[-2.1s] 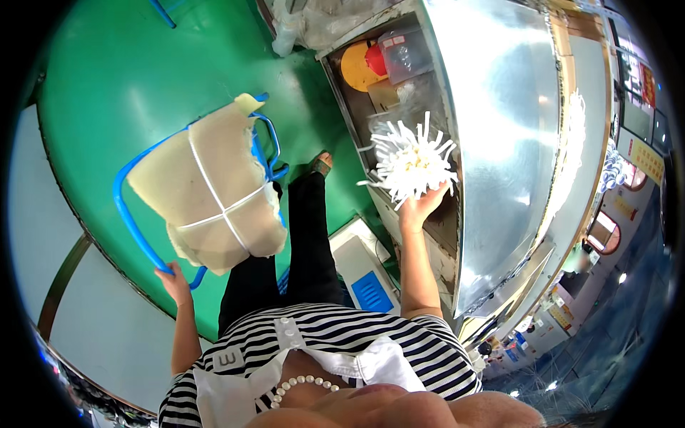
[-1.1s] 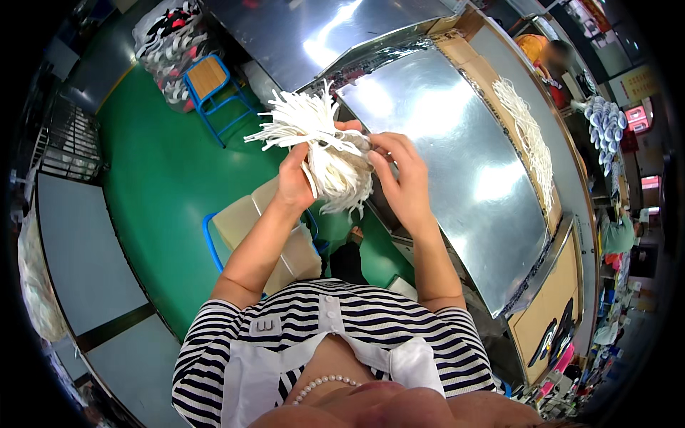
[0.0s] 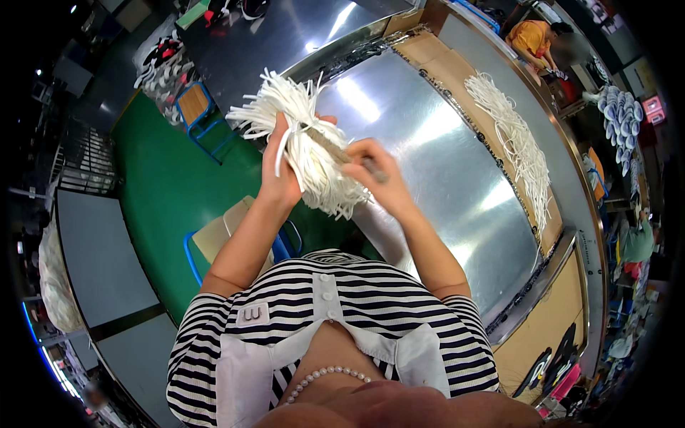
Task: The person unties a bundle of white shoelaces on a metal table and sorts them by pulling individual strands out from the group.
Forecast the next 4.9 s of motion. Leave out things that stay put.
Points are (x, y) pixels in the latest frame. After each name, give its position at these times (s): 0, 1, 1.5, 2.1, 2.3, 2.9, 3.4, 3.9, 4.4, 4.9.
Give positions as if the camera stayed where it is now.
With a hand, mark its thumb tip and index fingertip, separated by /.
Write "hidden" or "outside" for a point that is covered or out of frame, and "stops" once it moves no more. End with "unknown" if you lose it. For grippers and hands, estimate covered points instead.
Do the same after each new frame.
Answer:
tied bundle of white shoelaces: (305, 148) (314, 95) (321, 85) stops
loose pile of white shoelaces: (517, 139) (517, 139) (517, 139) (515, 146) (508, 142) (461, 201) stops
small gathered bunch of white shoelaces: hidden hidden hidden hidden hidden hidden (514, 264) (559, 322) (495, 325) (483, 291)
wooden-handled awl: (332, 148) (454, 213) (453, 211) (452, 211) (452, 211) (452, 211) (452, 211) hidden hidden hidden
short wooden-handled awl: (372, 169) (456, 223) (458, 218) (455, 223) (455, 223) hidden hidden hidden hidden hidden
left hand: (277, 115)/(317, 112) (345, 38)/(345, 37) (445, 120)/(452, 99) (493, 129)/(514, 109) (492, 129)/(507, 112) (437, 176)/(461, 159) (433, 170)/(448, 156) (473, 208)/(484, 202) (513, 258)/(516, 252) (499, 275)/(505, 271)
right hand: (346, 169)/(350, 157) (454, 220)/(452, 221) (449, 227)/(459, 223) (523, 167)/(545, 156) (517, 165)/(534, 154) (478, 230)/(500, 215) (525, 262)/(524, 269) (582, 360)/(581, 357) (492, 304)/(491, 301) (499, 286)/(499, 280)

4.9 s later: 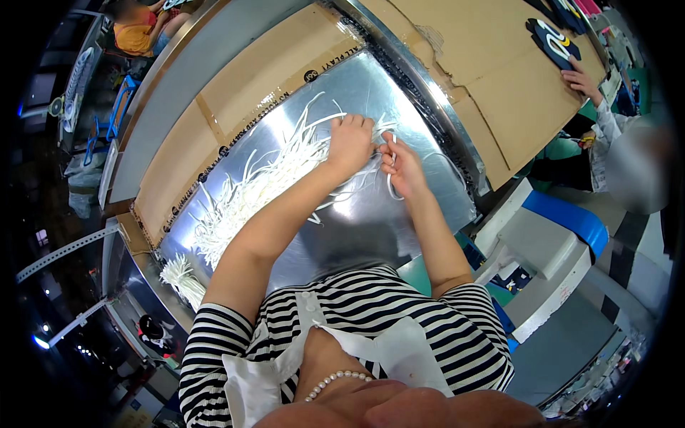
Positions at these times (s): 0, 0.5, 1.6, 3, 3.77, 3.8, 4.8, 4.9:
small gathered bunch of white shoelaces: (394, 171) (378, 151) (523, 91) (380, 196) (485, 121) (474, 121) (334, 227) (339, 222)
short wooden-handled awl: hidden hidden hidden hidden hidden hidden (239, 256) (261, 260)
left hand: (375, 141)/(370, 130) (365, 127)/(361, 123) (285, 196)/(265, 176) (386, 133)/(380, 125) (213, 207)/(207, 200) (211, 207)/(206, 201) (248, 254)/(239, 247) (274, 260)/(268, 252)
right hand: (391, 142)/(384, 135) (376, 131)/(369, 132) unknown

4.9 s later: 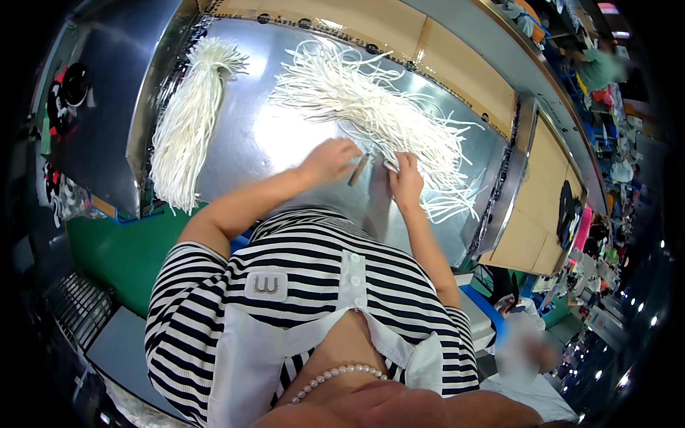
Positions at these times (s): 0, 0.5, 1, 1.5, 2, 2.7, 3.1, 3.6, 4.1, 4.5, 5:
small gathered bunch of white shoelaces: (428, 198) (405, 198) (363, 176) (452, 204) (405, 179) (429, 167) (436, 177) (500, 221) (481, 179) (413, 157) (512, 220)
wooden-handled awl: (359, 170) (316, 164) (242, 123) (237, 135) stops
short wooden-handled awl: (351, 156) hidden hidden hidden (254, 149) stops
left hand: (352, 167)/(360, 157) (316, 184)/(315, 179) (252, 138)/(248, 129) (353, 103)/(350, 95) (427, 59)/(416, 65) (314, 212)/(309, 215) (329, 193)/(332, 185) (363, 76)/(370, 71) (385, 81)/(390, 77) (389, 148)/(400, 142) (411, 125)/(417, 108)
right hand: (396, 170)/(396, 156) (355, 184)/(361, 177) (311, 132)/(307, 134) (493, 186)/(488, 174) (439, 134)/(416, 125) (482, 133)/(469, 119) (480, 141)/(463, 131) (579, 229)/(573, 226) (517, 161)/(502, 154) (406, 127)/(388, 133) (573, 232)/(569, 224)

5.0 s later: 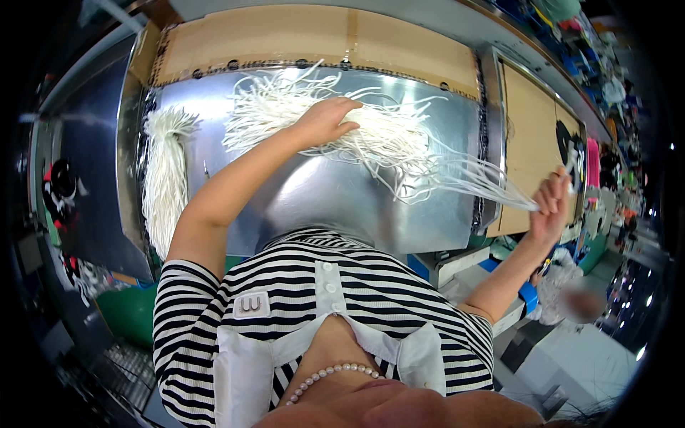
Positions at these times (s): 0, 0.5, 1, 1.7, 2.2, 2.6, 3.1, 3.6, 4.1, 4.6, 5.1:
small gathered bunch of white shoelaces: (495, 187) (476, 206) (444, 166) (521, 247) (452, 206) (452, 228) (484, 240) (534, 265) (533, 271) (483, 223) (455, 269)
left hand: (357, 125)/(359, 106) (420, 107)/(415, 97) (463, 123)/(460, 119) (441, 130)/(437, 125) (485, 201)/(477, 188) (440, 223)/(430, 220) (427, 237)/(422, 234) (374, 172)/(373, 171) (289, 96)/(296, 97) (495, 208)/(496, 198) (511, 214)/(509, 208)
right hand: (568, 179)/(560, 171) (515, 195)/(511, 194) (471, 131)/(463, 126) (555, 276)/(553, 270) (510, 189)/(504, 180) (492, 214)/(490, 197) (528, 237)/(526, 234) (576, 284)/(569, 293) (596, 301)/(596, 298) (514, 208)/(505, 197) (492, 254)/(485, 258)

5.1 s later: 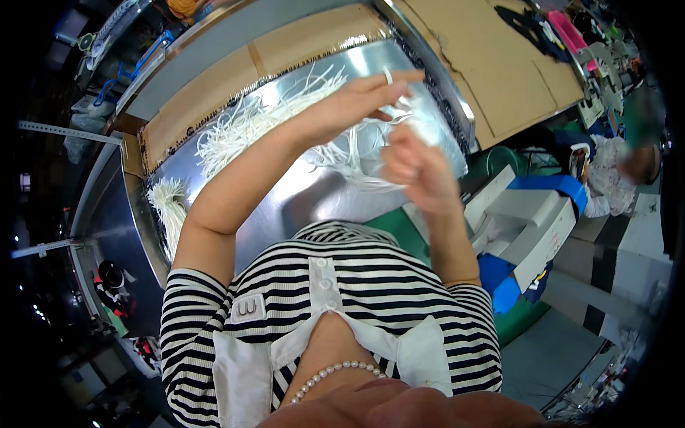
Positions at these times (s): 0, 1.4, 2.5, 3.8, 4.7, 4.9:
small gathered bunch of white shoelaces: (371, 171) (375, 187) (344, 195) (312, 174) (316, 130) (388, 86)
left hand: (399, 80)/(415, 82) (340, 189)/(341, 194) (336, 179)/(338, 173) (220, 87)/(231, 93) (229, 196)/(227, 204) (218, 181)/(219, 190)
right hand: (412, 133)/(400, 141) (396, 146)/(385, 139) (355, 165)/(340, 166) (302, 117)/(291, 118) (342, 46)/(331, 48) (454, 13)/(452, 16)

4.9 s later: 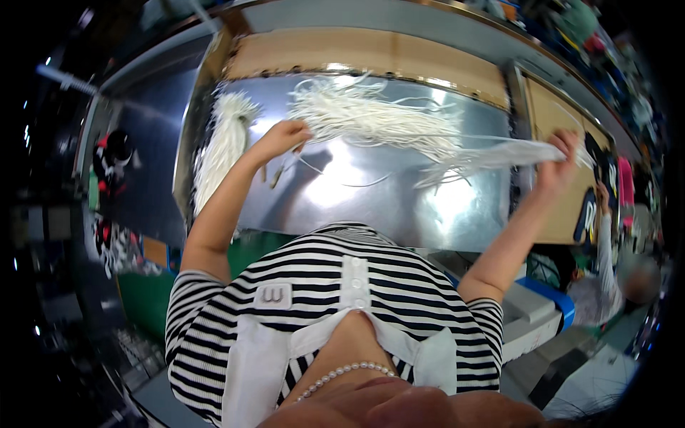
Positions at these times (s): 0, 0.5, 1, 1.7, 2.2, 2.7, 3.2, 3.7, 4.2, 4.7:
small gathered bunch of white shoelaces: (503, 155) (535, 172) (387, 180) (343, 166) (363, 161) (357, 198) (368, 188) (380, 178) (415, 177) (535, 220)
left hand: (311, 135)/(304, 143) (253, 103)/(261, 108) (303, 86)/(315, 90) (334, 152)/(335, 155) (315, 155)/(324, 156) (355, 162)/(351, 152) (365, 132)/(366, 131) (369, 85)/(366, 89) (409, 168)/(415, 163) (371, 162)/(369, 160)
right hand: (577, 138)/(575, 139) (615, 156)/(614, 164) (406, 122)/(391, 119) (374, 97)/(354, 96) (401, 101)/(387, 100) (379, 145)/(359, 151) (416, 149)/(407, 144) (447, 160)/(438, 155) (458, 154)/(447, 154) (595, 246)/(586, 249)

